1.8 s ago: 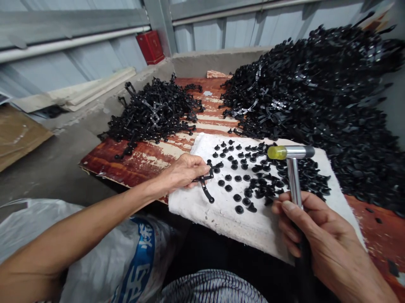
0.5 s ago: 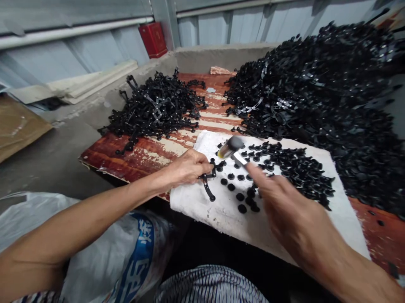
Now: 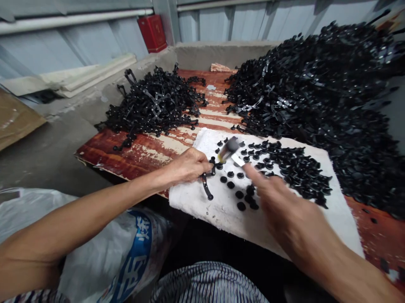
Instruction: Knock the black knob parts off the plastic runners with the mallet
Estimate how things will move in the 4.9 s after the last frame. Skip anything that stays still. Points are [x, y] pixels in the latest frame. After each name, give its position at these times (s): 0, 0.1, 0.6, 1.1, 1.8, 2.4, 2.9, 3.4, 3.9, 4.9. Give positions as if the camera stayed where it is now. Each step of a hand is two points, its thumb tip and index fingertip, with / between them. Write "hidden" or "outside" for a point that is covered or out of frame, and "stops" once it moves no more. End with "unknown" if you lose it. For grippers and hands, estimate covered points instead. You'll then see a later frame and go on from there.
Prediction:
yellow-tipped mallet: [248, 172] [247, 173] [291, 186] [296, 187] [296, 187] [261, 158] [265, 156] [257, 161] [372, 178] [337, 184]
black branched plastic runner: [204, 177] [205, 178] [210, 173] [209, 160] [211, 161] [213, 161] [212, 161] [213, 161] hidden hidden
left hand: [211, 168]/[205, 175] [211, 165]/[207, 171] [206, 175]/[212, 174] [217, 159]/[209, 166] [219, 160]/[212, 167] [217, 161]/[212, 166] [218, 162]/[212, 168] [219, 162]/[213, 169] [203, 79]/[202, 74] [294, 159]/[272, 153]

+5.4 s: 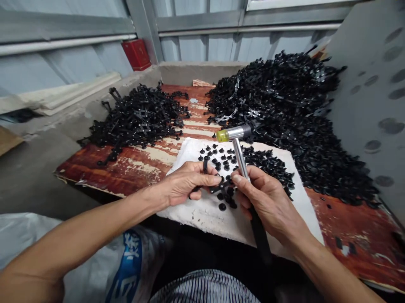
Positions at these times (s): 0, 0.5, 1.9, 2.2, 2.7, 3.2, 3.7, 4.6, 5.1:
yellow-tipped mallet: [245, 175] [264, 191] [248, 192] [231, 184] [228, 187] [272, 184] [275, 188] [277, 188] [278, 189]
black branched plastic runner: [205, 175] [192, 179] [196, 178] [195, 178] [195, 179] [194, 176] [189, 180] [196, 187] [195, 189]
left hand: [224, 181]/[215, 176] [199, 178]/[195, 175] [200, 177]/[195, 175] [201, 177]/[195, 175] [201, 178]/[195, 177] [194, 173]/[187, 161] [201, 180]/[194, 177] [211, 174]/[207, 176] [214, 177]/[210, 168]
right hand: [233, 175]/[236, 183] [252, 194]/[252, 196] [249, 203]/[240, 184] [253, 209]/[233, 178] [254, 211]/[235, 177] [266, 200]/[265, 171] [274, 195]/[270, 175] [277, 194]/[271, 174] [277, 194]/[272, 173]

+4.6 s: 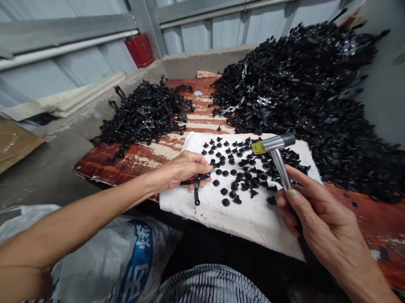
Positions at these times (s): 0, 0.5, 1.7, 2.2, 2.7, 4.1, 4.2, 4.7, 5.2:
yellow-tipped mallet: [287, 183] [287, 184] [287, 183] [287, 183] [287, 183] [262, 170] [239, 175] [240, 176] [274, 183]
black branched plastic runner: [197, 182] [196, 184] [200, 183] [200, 183] [200, 184] [197, 184] [197, 184] [199, 185] [194, 170]
left hand: [213, 169]/[208, 170] [215, 171]/[212, 162] [219, 173]/[212, 163] [220, 172]/[211, 162] [219, 173]/[211, 164] [215, 174]/[208, 181] [213, 174]/[208, 181] [210, 171]/[209, 172] [189, 171]/[200, 158]
right hand: [285, 189]/[280, 167] [286, 190]/[281, 167] [286, 190]/[282, 166] [285, 190]/[282, 167] [284, 189]/[281, 166] [271, 207]/[252, 167] [268, 205]/[242, 171] [265, 200]/[241, 172] [275, 197]/[269, 168]

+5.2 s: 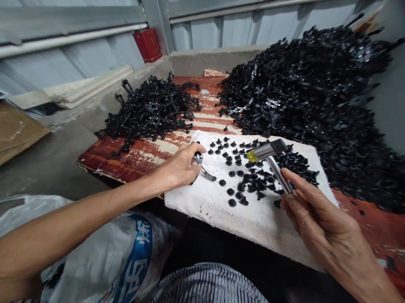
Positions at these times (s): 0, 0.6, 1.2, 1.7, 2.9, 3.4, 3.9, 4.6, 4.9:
yellow-tipped mallet: [285, 186] [285, 185] [285, 187] [284, 186] [276, 194] [261, 189] [270, 209] [266, 220] [264, 225]
black branched plastic runner: [201, 168] [212, 175] [214, 179] [215, 180] [214, 182] [214, 183] [206, 179] [208, 180] [205, 172]
left hand: [197, 169]/[208, 157] [213, 178]/[207, 179] [218, 183]/[211, 186] [218, 183]/[210, 188] [218, 184]/[210, 189] [218, 184]/[212, 189] [212, 161]/[215, 159] [207, 184]/[213, 185] [208, 178]/[209, 180]
right hand: [285, 200]/[281, 171] [288, 199]/[279, 172] [286, 199]/[279, 172] [286, 199]/[278, 171] [287, 225]/[275, 184] [281, 221]/[256, 183] [310, 256]/[279, 211] unknown

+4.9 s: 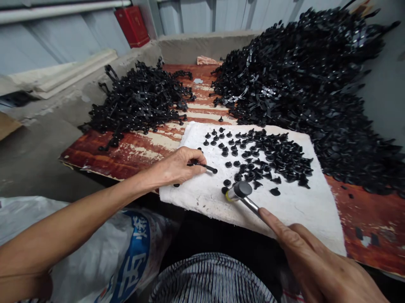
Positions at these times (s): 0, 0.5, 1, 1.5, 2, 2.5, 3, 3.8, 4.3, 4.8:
yellow-tipped mallet: [261, 213] [250, 191] [288, 202] [287, 202] [283, 202] [254, 182] [237, 180] [350, 183] [359, 182] [367, 181]
small black knob: [225, 190] [212, 175] [212, 175] [212, 175] [212, 175] [212, 175] [212, 175] hidden hidden hidden
left hand: [203, 169]/[205, 171] [204, 166]/[203, 167] [202, 170]/[204, 174] [200, 171]/[203, 177] [201, 171]/[202, 177] [202, 171]/[203, 175] [201, 171]/[204, 177] [161, 70]/[150, 47] [235, 112]/[242, 108] [230, 111]/[226, 114]
right hand: [296, 259]/[265, 213] [278, 221]/[252, 186] [290, 222]/[285, 189] [289, 220]/[284, 188] [288, 223]/[281, 191] [271, 211]/[258, 176] [274, 219]/[245, 183] [346, 183]/[326, 176] unknown

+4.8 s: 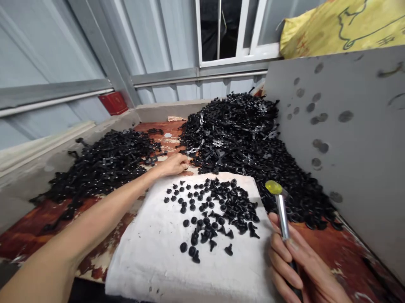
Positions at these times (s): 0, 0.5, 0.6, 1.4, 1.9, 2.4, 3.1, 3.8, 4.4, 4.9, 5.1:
yellow-tipped mallet: [285, 234] [285, 237] [288, 239] [307, 252] [337, 281] [268, 282] [190, 295] [188, 293] [180, 291] outside [195, 300]
black branched plastic runner: hidden hidden hidden hidden [190, 197] [161, 239] [157, 270] outside outside [170, 300] outside
left hand: [189, 166]/[186, 169] [176, 220]/[171, 229] [186, 215]/[185, 218] [232, 154]/[229, 159] [192, 206]/[191, 212] [161, 247]/[157, 252] [148, 282]/[165, 274] outside/[165, 292] outside/[160, 291] outside outside
right hand: [288, 237]/[271, 219] [286, 238]/[272, 222] [287, 237]/[274, 221] [304, 247]/[290, 228] [310, 277]/[304, 256] [240, 277]/[250, 264] [165, 292]/[179, 285] [167, 290]/[183, 285] [163, 289]/[168, 268] outside/[183, 284] [172, 302]/outside

